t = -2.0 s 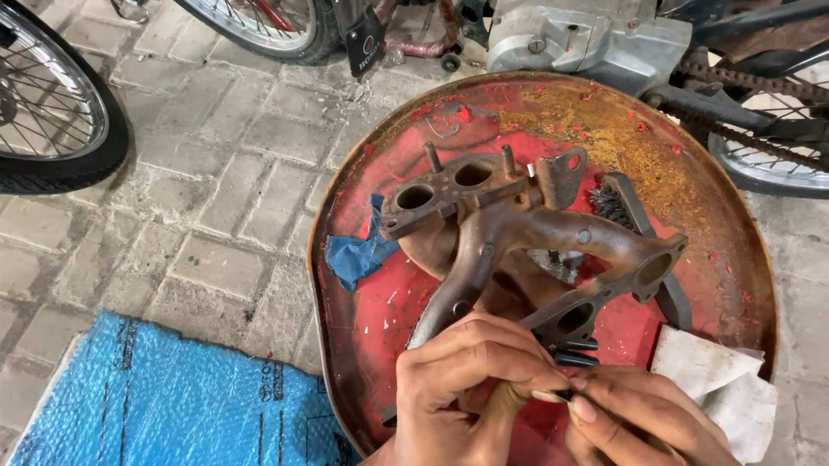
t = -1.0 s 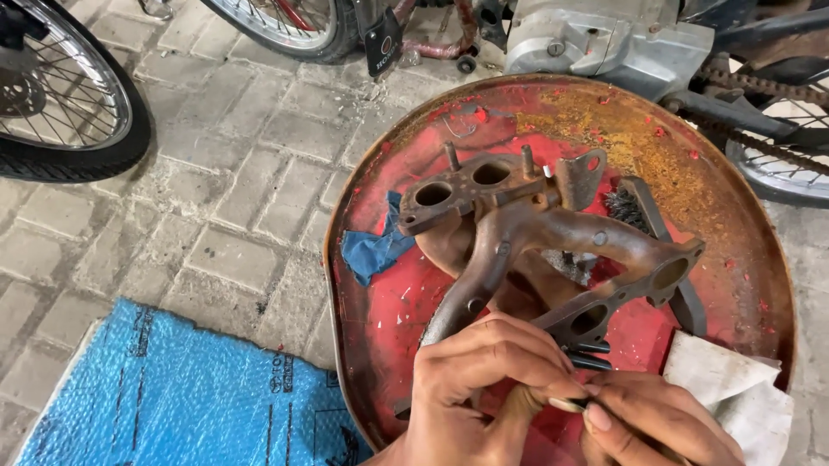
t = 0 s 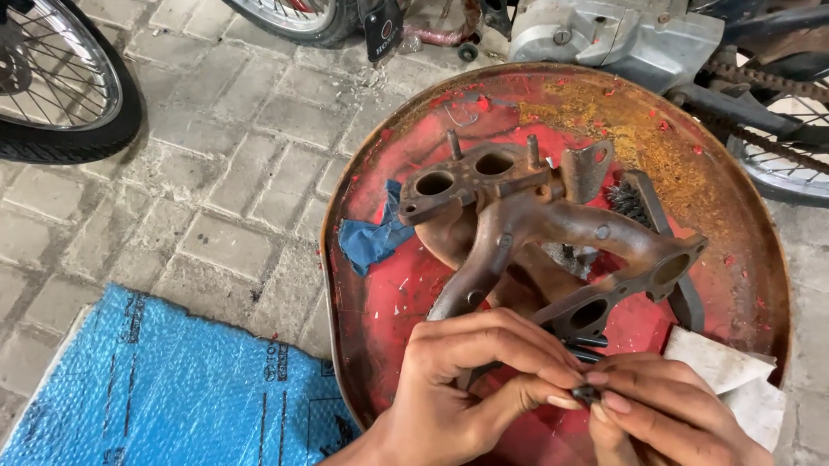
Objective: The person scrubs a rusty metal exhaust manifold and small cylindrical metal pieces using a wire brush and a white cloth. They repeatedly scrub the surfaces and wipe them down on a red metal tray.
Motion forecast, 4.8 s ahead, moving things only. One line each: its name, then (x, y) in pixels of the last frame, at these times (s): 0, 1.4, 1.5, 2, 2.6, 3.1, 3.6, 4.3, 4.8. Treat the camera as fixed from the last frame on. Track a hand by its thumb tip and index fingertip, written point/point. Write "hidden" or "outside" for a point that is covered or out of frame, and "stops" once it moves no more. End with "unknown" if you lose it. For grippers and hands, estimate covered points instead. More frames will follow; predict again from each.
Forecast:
small black cylindrical piece: (584, 392) (570, 389) (572, 389) (582, 399) (582, 401) (558, 386) (554, 382) (554, 361) (557, 357)
thin metal pick tool: (609, 401) (623, 405) (625, 405) (647, 421) (645, 420) (618, 369) (587, 358) (589, 340) (582, 332)
left hand: (575, 390)/(575, 381) (564, 384)/(563, 383) (566, 385)/(566, 384) (572, 396)/(579, 388) (576, 393)/(572, 388) (547, 367)/(557, 373) (537, 356)/(551, 366) (565, 362)/(558, 347) (562, 359)/(559, 351)
right hand: (600, 408)/(604, 391) (582, 416)/(586, 395) (582, 415)/(586, 394) (593, 422)/(596, 394) (598, 431)/(586, 394) (600, 373)/(595, 371) (568, 379)/(579, 364) (578, 366)/(586, 342) (583, 347)/(586, 343)

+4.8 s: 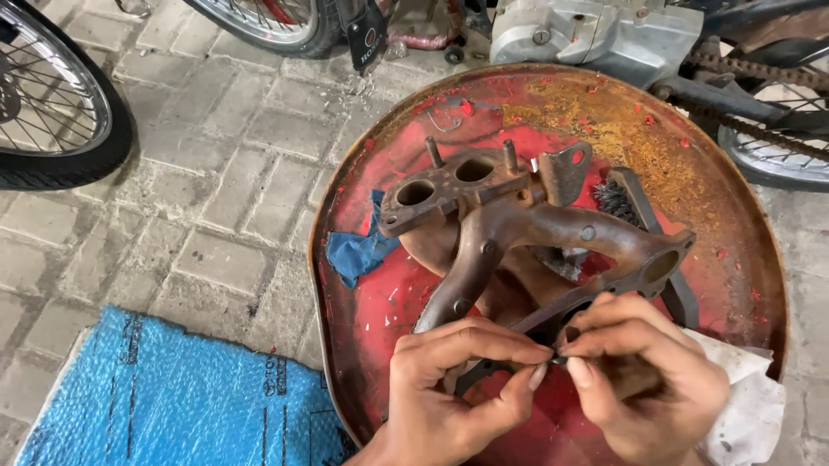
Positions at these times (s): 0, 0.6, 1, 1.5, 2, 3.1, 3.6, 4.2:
small black cylindrical piece: (554, 359) (548, 353) (530, 329) (518, 324) hidden (608, 384) (608, 384) hidden
thin metal pick tool: (570, 337) (555, 333) (536, 328) (540, 338) (622, 312) (706, 230) (668, 385) (675, 395)
left hand: (546, 367)/(542, 359) (536, 356)/(533, 356) (510, 334)/(511, 331) (486, 315)/(488, 310) (462, 386)/(504, 411) (411, 289)/(412, 281) (498, 363)/(520, 366) (600, 378)/(596, 388)
right hand: (571, 351)/(574, 347) (564, 347)/(564, 342) (554, 342)/(545, 339) (558, 361)/(548, 351) (648, 310)/(627, 323) (688, 213)/(708, 208) (654, 384)/(669, 377) (666, 389)/(673, 386)

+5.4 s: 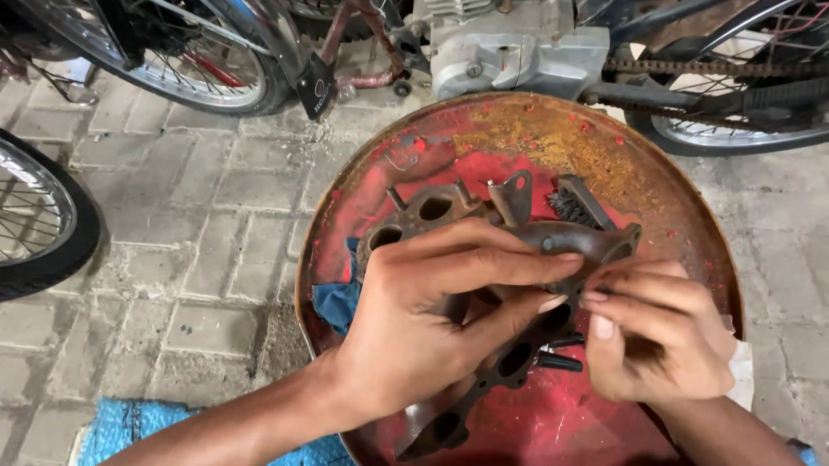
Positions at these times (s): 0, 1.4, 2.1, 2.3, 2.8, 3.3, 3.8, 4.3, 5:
small black cylindrical piece: (567, 283) (598, 304) (605, 281) (604, 282) (596, 271) (593, 267) (592, 264) (585, 291) (598, 286)
thin metal pick tool: (587, 296) (608, 289) (609, 267) (611, 260) (600, 276) (596, 274) (594, 271) hidden hidden
left hand: (553, 293)/(568, 262) (590, 313)/(587, 296) (589, 281)/(595, 275) (591, 282)/(595, 273) (584, 278)/(589, 261) (579, 276)/(582, 267) (583, 284)/(580, 264) (579, 287)/(586, 273) (587, 291)/(595, 278)
right hand: (601, 309)/(600, 297) (599, 308)/(613, 295) (604, 283)/(617, 275) (614, 276)/(615, 274) (597, 281)/(617, 283) (589, 278)/(612, 282) (592, 275)/(602, 274) (591, 288)/(610, 282) (604, 282)/(616, 287)

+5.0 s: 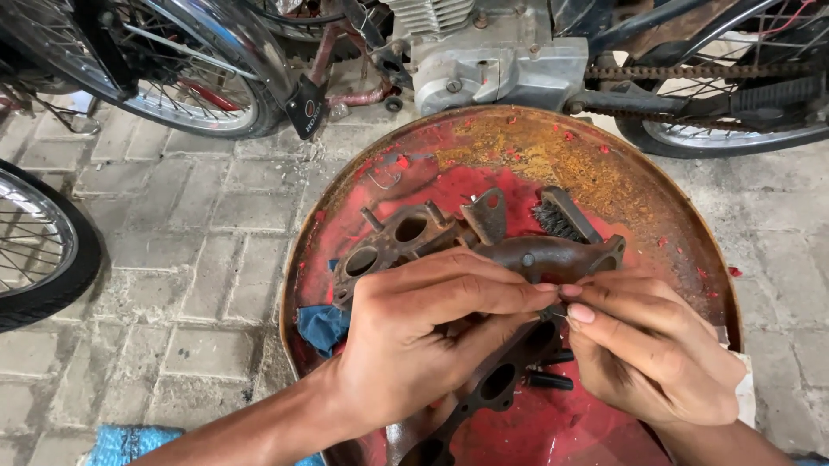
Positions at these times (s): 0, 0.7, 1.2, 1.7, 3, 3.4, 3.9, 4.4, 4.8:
small black cylindrical piece: (557, 309) (545, 302) (561, 311) (552, 316) (558, 318) (536, 318) (534, 320) (531, 319) (523, 320)
left hand: (540, 317)/(547, 303) (533, 308)/(536, 300) (552, 323)/(557, 304) (543, 326)/(544, 312) (545, 326)/(554, 307) (530, 325)/(533, 313) (526, 331)/(530, 314) (514, 330)/(526, 308) (510, 330)/(518, 308)
right hand: (571, 301)/(581, 307) (562, 291)/(564, 303) (575, 301)/(584, 308) (564, 310)/(577, 316) (568, 302)/(576, 312) (547, 312)/(553, 313) (547, 319)/(564, 307) (549, 307)/(554, 301) (548, 311)/(551, 300)

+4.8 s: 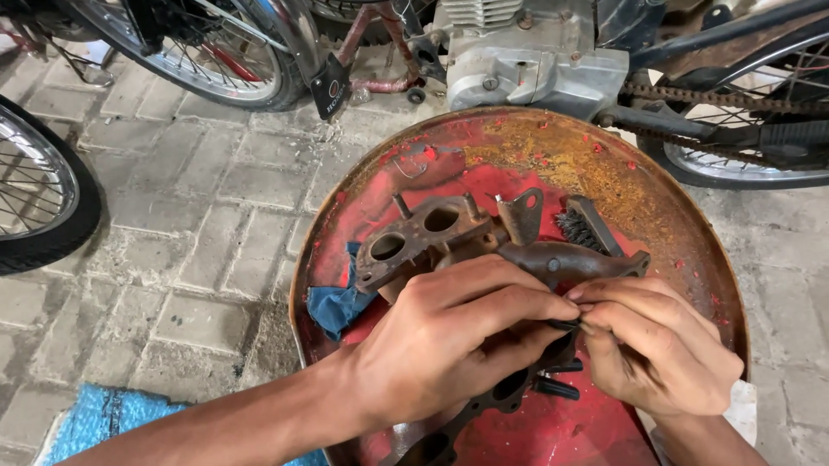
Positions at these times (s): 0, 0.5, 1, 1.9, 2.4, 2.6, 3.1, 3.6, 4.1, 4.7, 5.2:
small black cylindrical piece: (565, 324) (562, 321) (566, 321) (575, 325) (585, 322) (590, 321) (581, 318) (565, 288) (572, 310) (570, 310) (571, 298)
thin metal pick tool: hidden hidden hidden hidden hidden hidden (613, 278) (602, 317) (589, 349) (586, 356) (586, 358)
left hand: (555, 332)/(571, 310) (555, 332)/(568, 311) (553, 335)/(566, 309) (557, 331)/(575, 310) (561, 321)/(587, 298) (577, 323)/(595, 302) (569, 325)/(585, 304) (557, 299)/(576, 268) (570, 316)/(563, 303) (572, 312)/(567, 302) (566, 293)/(559, 284)
right hand: (587, 318)/(590, 307) (587, 317)/(590, 303) (608, 308)/(609, 314) (599, 316)/(605, 313) (606, 310)/(611, 313) (615, 321)/(620, 311) (636, 268)/(623, 272) (609, 321)/(624, 314) (599, 353)/(598, 339) (598, 356)/(603, 347) (596, 357)/(604, 347)

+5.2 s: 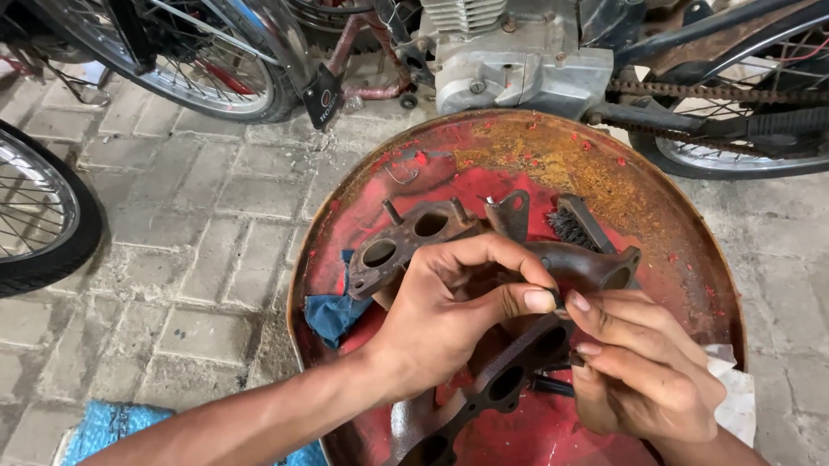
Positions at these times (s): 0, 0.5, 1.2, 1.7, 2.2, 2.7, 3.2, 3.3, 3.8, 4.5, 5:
small black cylindrical piece: (556, 299) (551, 294) (556, 301) hidden hidden hidden (561, 459) (561, 456) (554, 443) (549, 432) (547, 431)
thin metal pick tool: (576, 357) (593, 323) (592, 319) (615, 288) (610, 255) (631, 254) (613, 250) (609, 247) outside (615, 439) (571, 447)
left hand: (551, 295)/(544, 286) (540, 295)/(534, 288) (543, 302)/(556, 286) outside/(629, 461) unknown
right hand: (586, 356)/(594, 346) (590, 330)/(595, 334) (594, 325)/(617, 320) (624, 295)/(642, 296) (619, 252)/(632, 263) (637, 263)/(643, 265) (618, 256)/(619, 258) (614, 255)/(616, 257) (619, 464)/outside (623, 435)/(631, 440) (574, 443)/(577, 432)

